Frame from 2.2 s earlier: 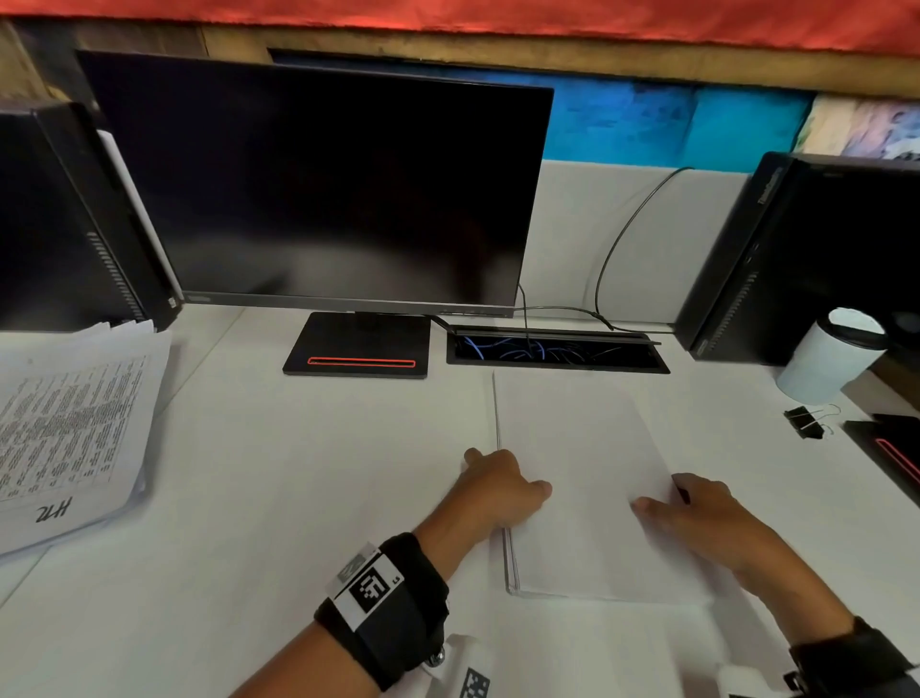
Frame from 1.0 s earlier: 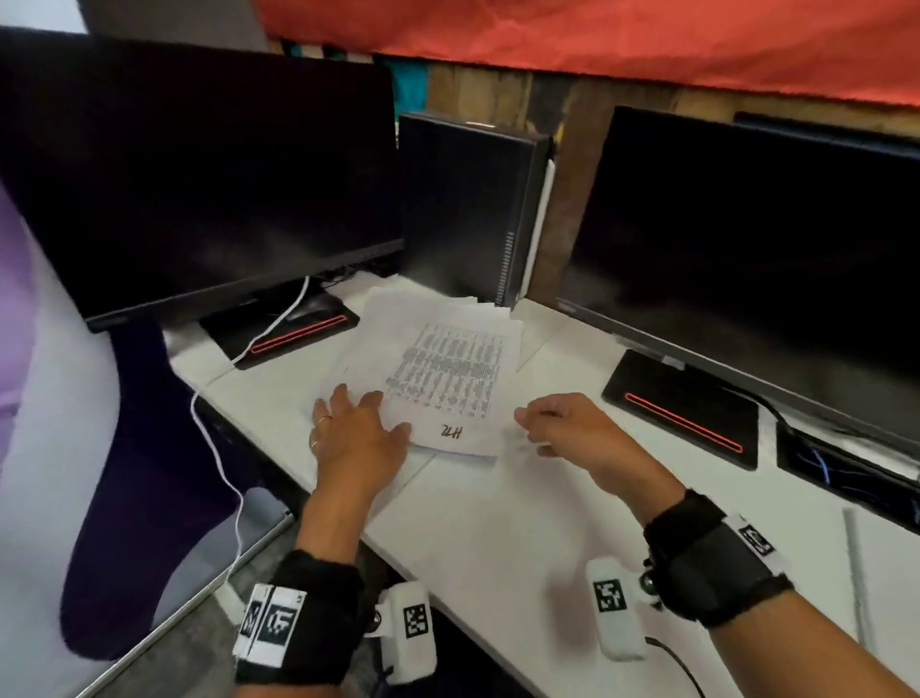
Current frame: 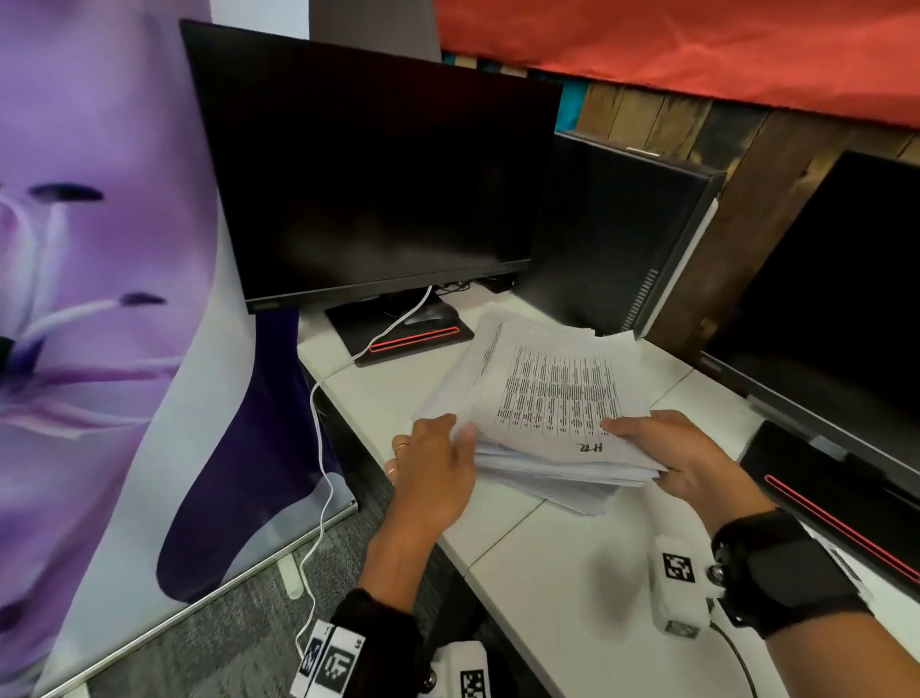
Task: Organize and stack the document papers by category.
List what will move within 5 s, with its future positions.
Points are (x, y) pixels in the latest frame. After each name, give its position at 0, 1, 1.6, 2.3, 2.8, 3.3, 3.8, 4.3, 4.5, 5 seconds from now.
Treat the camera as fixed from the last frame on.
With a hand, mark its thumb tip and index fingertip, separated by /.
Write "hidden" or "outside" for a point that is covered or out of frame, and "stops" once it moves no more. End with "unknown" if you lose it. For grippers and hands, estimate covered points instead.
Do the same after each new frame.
printed paper stack with scrawled HR label: (558, 396) (569, 414) (566, 424) (827, 543) outside outside outside outside outside outside
left hand: (471, 425)/(461, 419) (518, 449)/(482, 455) (523, 475)/(485, 463) (767, 500)/(759, 452) outside outside (909, 598)/(850, 466) outside (906, 582)/(889, 509) outside/(896, 467)
right hand: (603, 431)/(606, 426) (613, 412)/(628, 400) (596, 445)/(607, 432) outside outside outside outside outside outside outside

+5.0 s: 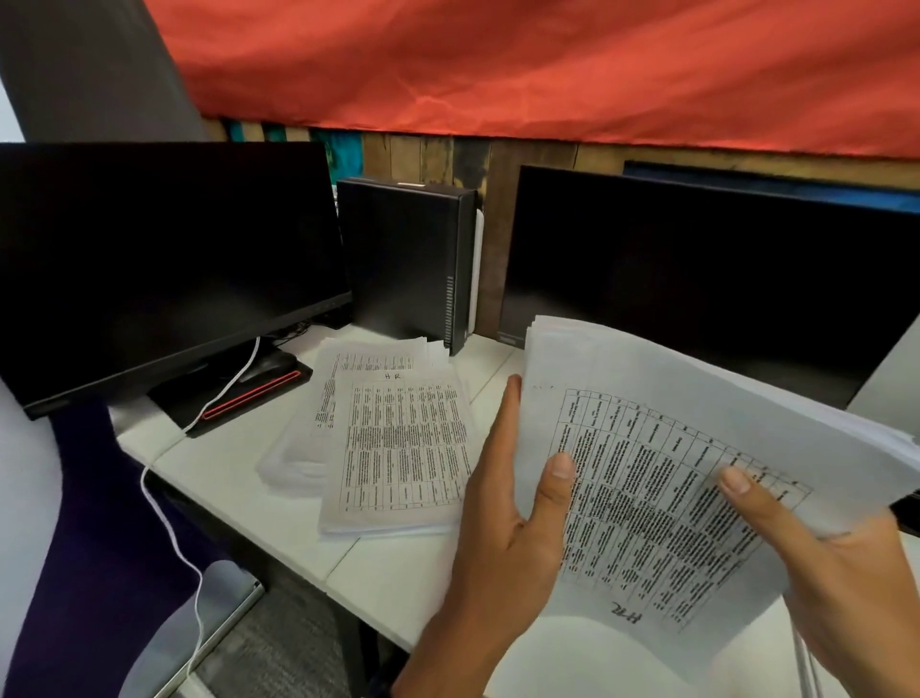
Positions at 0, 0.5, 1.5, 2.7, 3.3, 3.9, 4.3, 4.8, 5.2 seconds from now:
printed paper stack with scrawled HR label: (654, 504) (661, 509) (687, 516) (689, 509) (695, 504) outside (851, 493) (723, 497) (718, 503)
left hand: (564, 454)/(515, 375) (592, 450)/(573, 433) (608, 527)/(567, 499) (606, 508)/(577, 494) (631, 513)/(584, 467) (848, 525)/(824, 504) (727, 503)/(675, 438) (647, 499)/(584, 454) (601, 483)/(585, 475)
right hand: (734, 483)/(744, 422) (748, 463)/(745, 431) (708, 519)/(728, 494) (750, 483)/(756, 456) (703, 522)/(721, 493) outside (890, 573)/(880, 552) (774, 576)/(809, 527) (781, 575)/(778, 546)

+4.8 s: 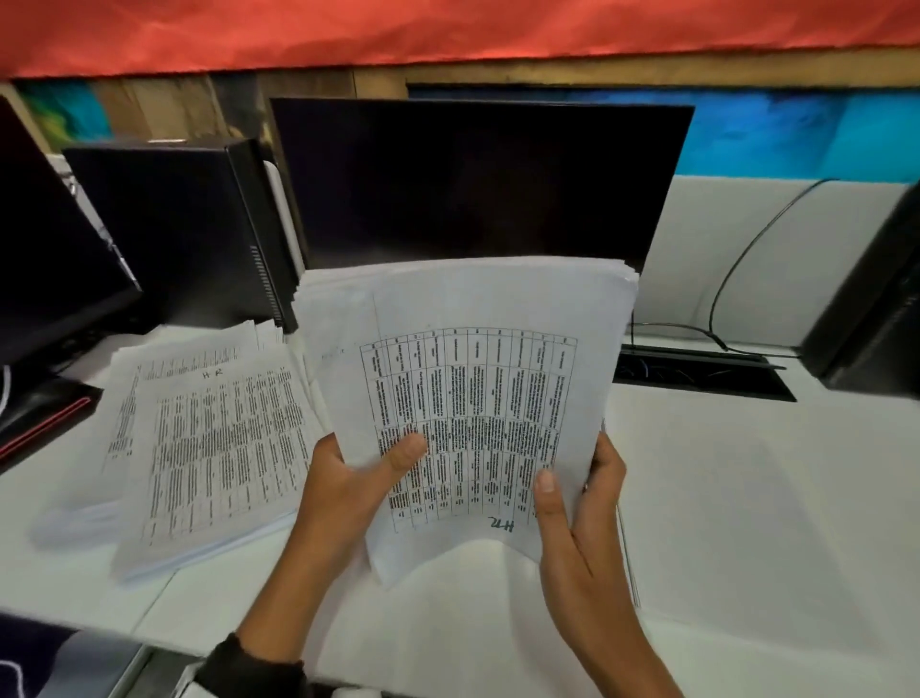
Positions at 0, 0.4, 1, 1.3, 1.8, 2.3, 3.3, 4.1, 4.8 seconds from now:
printed paper stack with scrawled HR label: (463, 425) (466, 452) (605, 425) (708, 417) (737, 477) (744, 476) (734, 480) (502, 463) (502, 463)
left hand: (425, 442)/(388, 408) (388, 437)/(387, 430) (405, 432)/(402, 413) (555, 427)/(575, 400) (629, 473)/(617, 475) (657, 472)/(596, 424) (648, 408)/(613, 403) (300, 437)/(310, 416) (153, 497)/(117, 493)
right hand: (548, 477)/(573, 422) (554, 473)/(549, 448) (566, 461)/(556, 446) (766, 415)/(748, 405) (764, 473)/(763, 492) (779, 484)/(782, 505) (766, 433)/(773, 425) (419, 473)/(412, 459) (268, 447)/(274, 448)

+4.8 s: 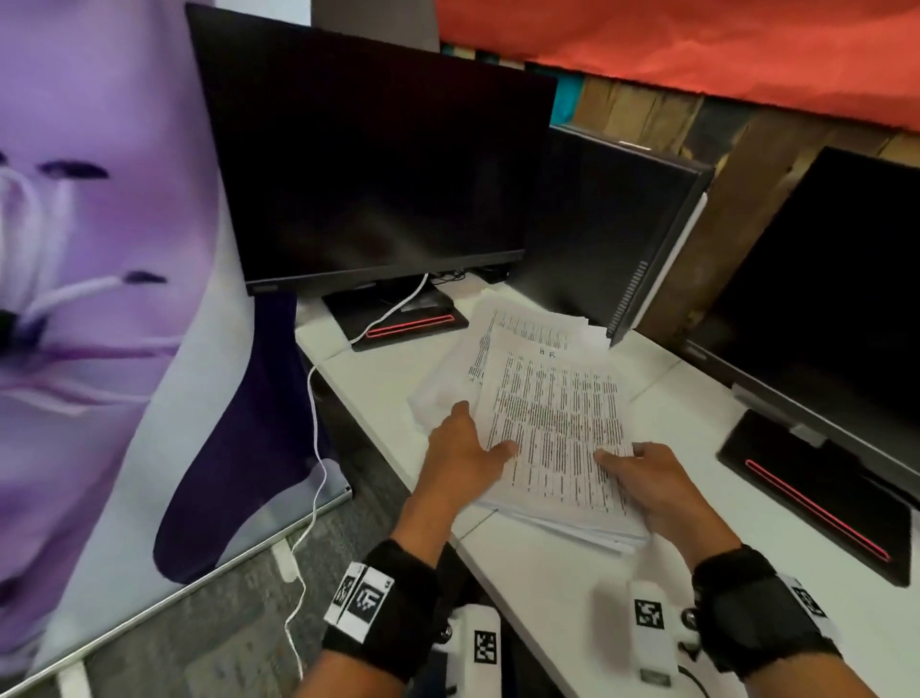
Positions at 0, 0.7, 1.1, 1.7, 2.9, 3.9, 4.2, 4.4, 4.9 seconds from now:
printed paper stack headed H.R.: (556, 432) (716, 490) (788, 498) (888, 529) (886, 563) (882, 591) (903, 600) outside outside
left hand: (513, 442)/(480, 416) (621, 471)/(635, 455) (762, 465)/(734, 429) (909, 456)/(876, 394) (888, 441)/(808, 344) (868, 596)/(756, 486) (861, 661)/(777, 564) outside outside
right hand: (594, 455)/(594, 458) (770, 462)/(769, 456) (918, 534)/(911, 509) outside outside outside outside outside outside

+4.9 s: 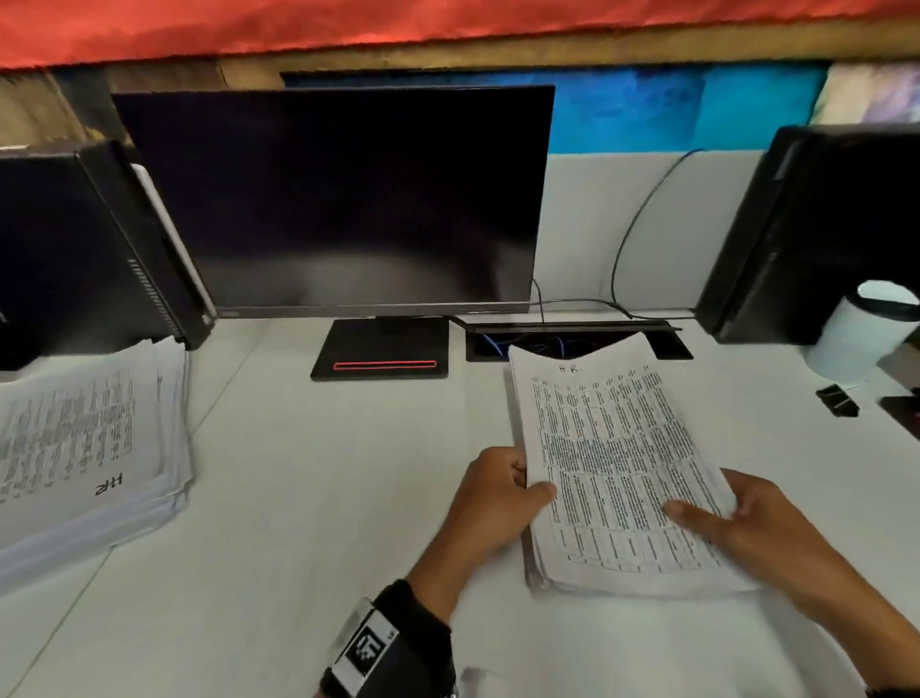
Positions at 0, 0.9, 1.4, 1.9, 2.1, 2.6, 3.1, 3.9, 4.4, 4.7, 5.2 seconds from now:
printed paper stack headed H.R.: (615, 463) (623, 467) (622, 458) (617, 458) (489, 418) stops
printed paper stack marked HR: (65, 439) (65, 439) (65, 439) (65, 439) (65, 439) (65, 439) (71, 438) (87, 434) (106, 432) (142, 375) (254, 378)
left hand: (552, 487)/(551, 488) (567, 470)/(513, 423) (564, 410)/(519, 395) (553, 384)/(519, 383) (475, 395)/(456, 380) outside outside outside outside outside (38, 453)/(33, 404)
right hand: (670, 505)/(668, 494) (678, 485)/(699, 500) (672, 433)/(690, 446) (644, 394)/(661, 389) (592, 375)/(611, 343) (194, 467)/(226, 455) (121, 470)/(149, 475) (147, 479)/(162, 470) (150, 475)/(174, 470) (109, 402)/(122, 398) (183, 370)/(198, 323)

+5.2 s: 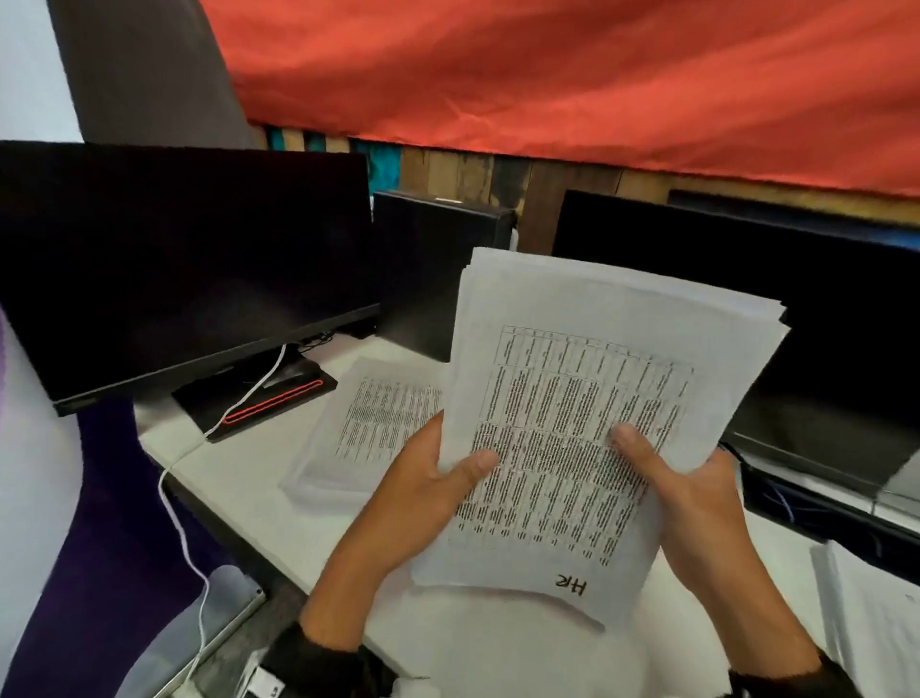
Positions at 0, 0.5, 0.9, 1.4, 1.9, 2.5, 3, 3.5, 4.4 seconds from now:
printed paper stack marked HR: (575, 439) (606, 466) (603, 497) (609, 505) (618, 512) hidden hidden hidden hidden
left hand: (492, 450)/(496, 410) (602, 424)/(580, 381) (581, 491)/(568, 432) (568, 449)/(477, 377) (567, 450)/(509, 387) unknown
right hand: (623, 438)/(631, 399) (708, 426)/(702, 392) (688, 463)/(685, 424) (688, 480)/(679, 439) (692, 480)/(692, 438) unknown

